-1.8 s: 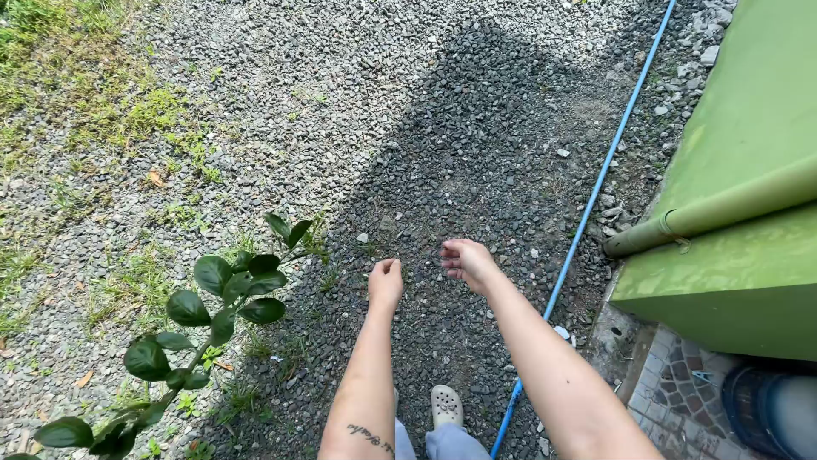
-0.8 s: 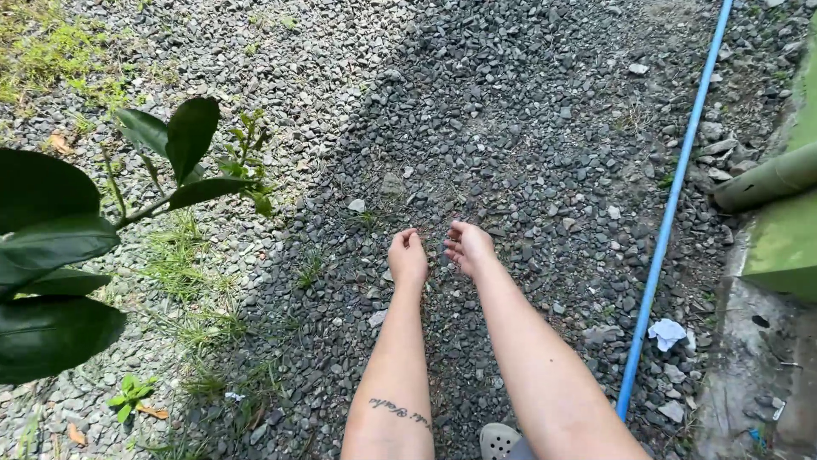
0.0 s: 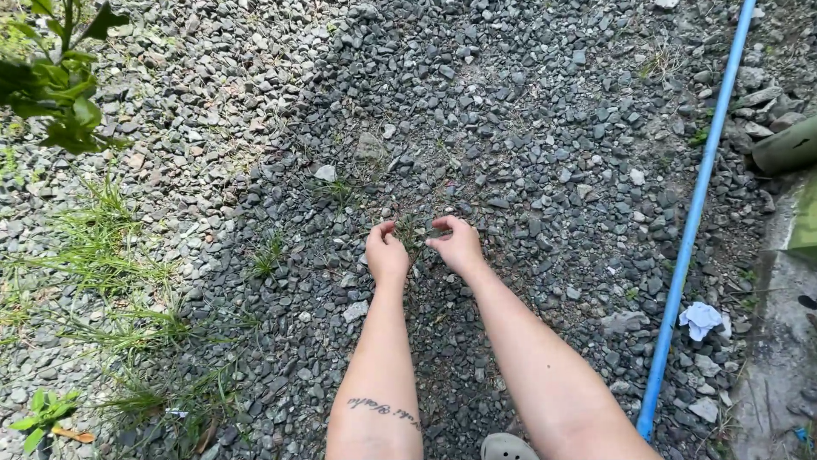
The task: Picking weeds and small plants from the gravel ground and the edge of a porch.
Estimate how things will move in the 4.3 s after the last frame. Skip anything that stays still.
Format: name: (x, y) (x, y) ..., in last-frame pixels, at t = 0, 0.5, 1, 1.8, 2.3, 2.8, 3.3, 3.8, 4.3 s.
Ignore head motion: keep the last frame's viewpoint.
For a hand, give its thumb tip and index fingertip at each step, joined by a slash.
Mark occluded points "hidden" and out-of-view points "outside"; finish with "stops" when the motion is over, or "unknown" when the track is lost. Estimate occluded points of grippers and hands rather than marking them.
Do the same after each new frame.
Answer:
small thin grass sprig: (408, 231) (408, 231) (418, 213) (411, 215) (408, 221) (418, 218) (411, 215) (416, 214) (427, 221)
left hand: (387, 235)/(390, 226) (432, 279)/(390, 238) (445, 285)/(393, 233) (436, 288)/(386, 232) (435, 294)/(387, 237) (434, 294)/(386, 237) (438, 292)/(388, 236) (438, 291)/(386, 237) (396, 254)/(373, 237)
right hand: (428, 242)/(436, 224) (429, 248)/(434, 227) (415, 237)/(424, 220) (418, 235)/(416, 227) (417, 242)/(414, 239) (423, 223)/(420, 221) (412, 226)/(415, 219) (418, 225)/(420, 223) (426, 231)/(433, 227)

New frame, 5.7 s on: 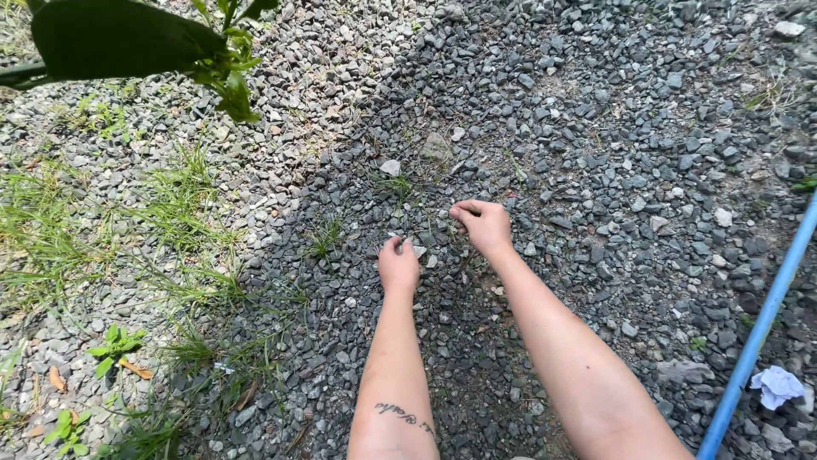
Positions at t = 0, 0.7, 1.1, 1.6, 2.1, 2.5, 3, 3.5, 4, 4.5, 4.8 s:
small thin grass sprig: (451, 215) (424, 226) (423, 227) (420, 229) (416, 238) (421, 230) (435, 240) (457, 224) (476, 197) (496, 168) (516, 158)
left hand: (408, 240)/(398, 239) (411, 216)/(429, 217) (410, 213)/(427, 223) (394, 214)/(413, 235) (385, 223)/(409, 235) (375, 221)/(406, 236) (398, 209)/(413, 225) (449, 204)/(459, 217) (469, 154)/(469, 178) (494, 96)/(487, 128) (510, 113)/(511, 145)
right hand: (454, 210)/(455, 206) (431, 238)/(413, 234) (430, 243)/(422, 228) (440, 235)/(455, 219) (448, 227)/(446, 220) (445, 218)/(442, 211) (444, 224)/(442, 219) (460, 226)/(456, 214) (504, 204)/(490, 194) (524, 176)/(512, 170) (535, 150)/(515, 151)

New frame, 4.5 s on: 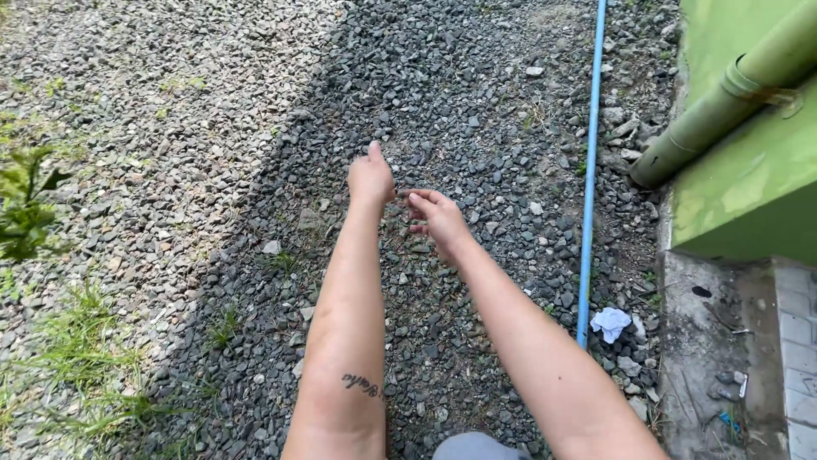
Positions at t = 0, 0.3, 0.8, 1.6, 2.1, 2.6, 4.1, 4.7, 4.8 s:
small thin grass sprig: (396, 194) (408, 182) hidden hidden hidden hidden (378, 191) stops
left hand: (374, 141)/(379, 165) (391, 150)/(402, 174) (380, 153)/(389, 167) (396, 175)/(396, 173) (391, 166)/(367, 157) (308, 222)/(308, 223) (304, 246)/(286, 249) (290, 250)/(285, 255) (289, 249)/(286, 257)
right hand: (415, 196)/(406, 193) (416, 174)/(403, 178) (421, 155)/(392, 159) (406, 168)/(389, 163) (390, 176)/(370, 169) (390, 177)/(386, 196) (381, 190)/(380, 207) stops

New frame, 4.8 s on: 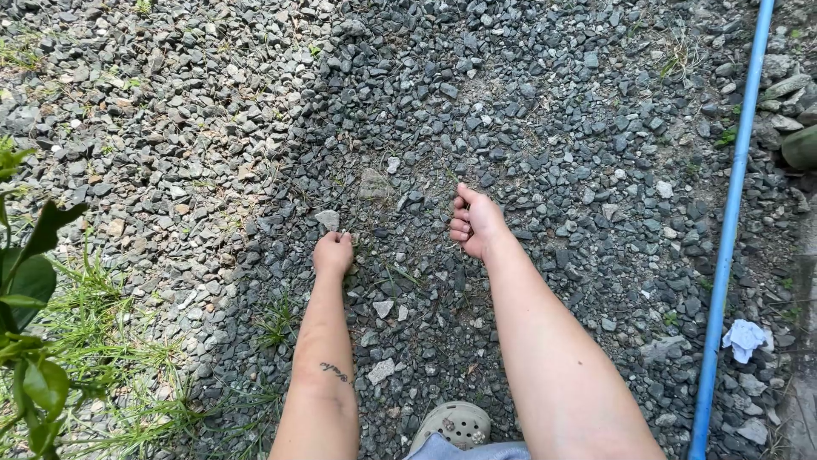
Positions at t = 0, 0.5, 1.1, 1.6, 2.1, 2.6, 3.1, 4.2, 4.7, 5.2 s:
green grass tuft: (352, 256) (342, 250) (355, 246) (357, 237) (352, 238) (355, 243) (356, 241) (379, 223) (382, 234) (383, 247)
left hand: (348, 237)/(344, 244) (334, 228)/(339, 234) (357, 232)/(344, 233) (343, 236)/(341, 237) (342, 234)/(339, 232) (357, 245)/(344, 235) (352, 248)/(339, 247) (382, 224)/(372, 219) (379, 252)/(376, 249) (383, 262)/(376, 259)

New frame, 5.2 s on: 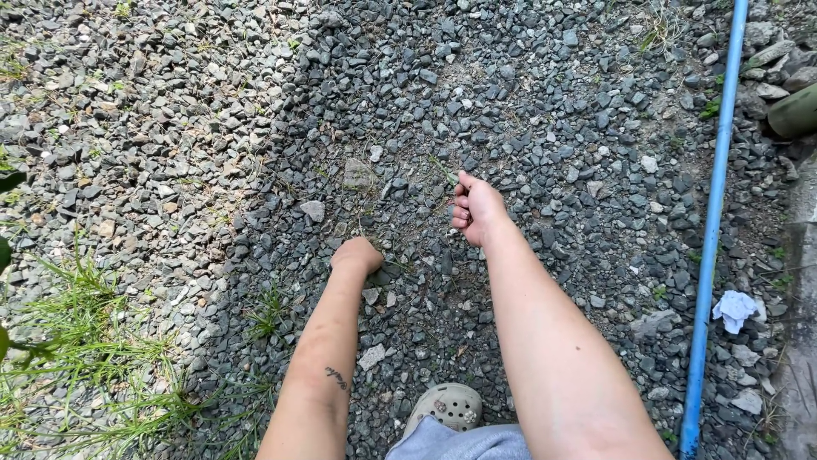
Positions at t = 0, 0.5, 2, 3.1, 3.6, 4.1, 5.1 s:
small thin grass sprig: (451, 174) (446, 175) (446, 175) (400, 151) (401, 173) (409, 174) (414, 175)
green grass tuft: (370, 243) (372, 240) (362, 212) (342, 203) (331, 207) (320, 205) (333, 193)
left hand: (373, 257)/(366, 255) (371, 243)/(368, 239) (367, 223)/(361, 220) (342, 214)/(334, 214) (330, 216)/(326, 216) (328, 203)/(323, 208) (321, 197)/(317, 196)
right hand: (462, 172)/(461, 190) (457, 173)/(456, 191) (456, 181)/(455, 200) (407, 144)/(408, 170) (412, 158)/(412, 183) (421, 164)/(422, 188) (428, 170)/(427, 192)

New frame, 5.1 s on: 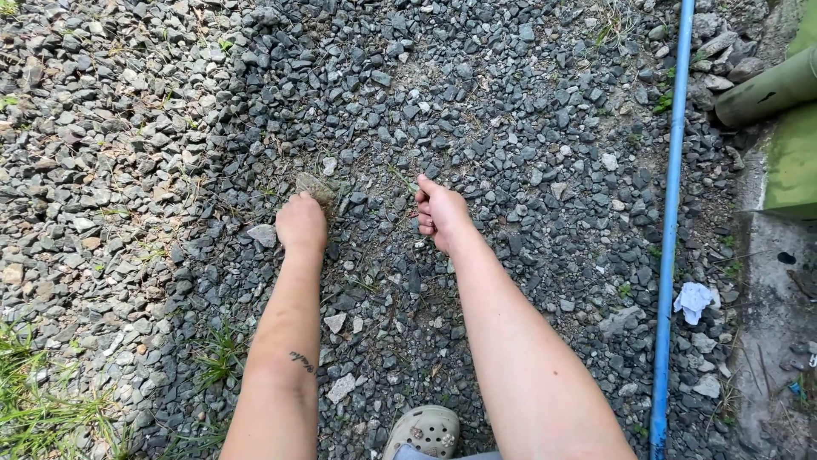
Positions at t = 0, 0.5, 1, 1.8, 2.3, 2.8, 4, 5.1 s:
small thin grass sprig: (408, 181) (412, 182) (419, 181) (437, 187) (436, 187) (436, 184) hidden hidden
green grass tuft: (320, 199) (323, 205) (324, 211) (311, 249) (305, 245) (346, 251) (373, 258) (345, 248)
left hand: (309, 204)/(304, 203) (313, 214)/(307, 211) (321, 215)/(312, 216) (313, 263)/(303, 249) (288, 266)/(291, 245) (322, 255)/(335, 235) (362, 269)/(367, 259) (332, 247)/(336, 231)
right hand: (422, 176)/(422, 198) (425, 178)/(424, 199) (430, 175)/(430, 198) (444, 175)/(445, 198) stops

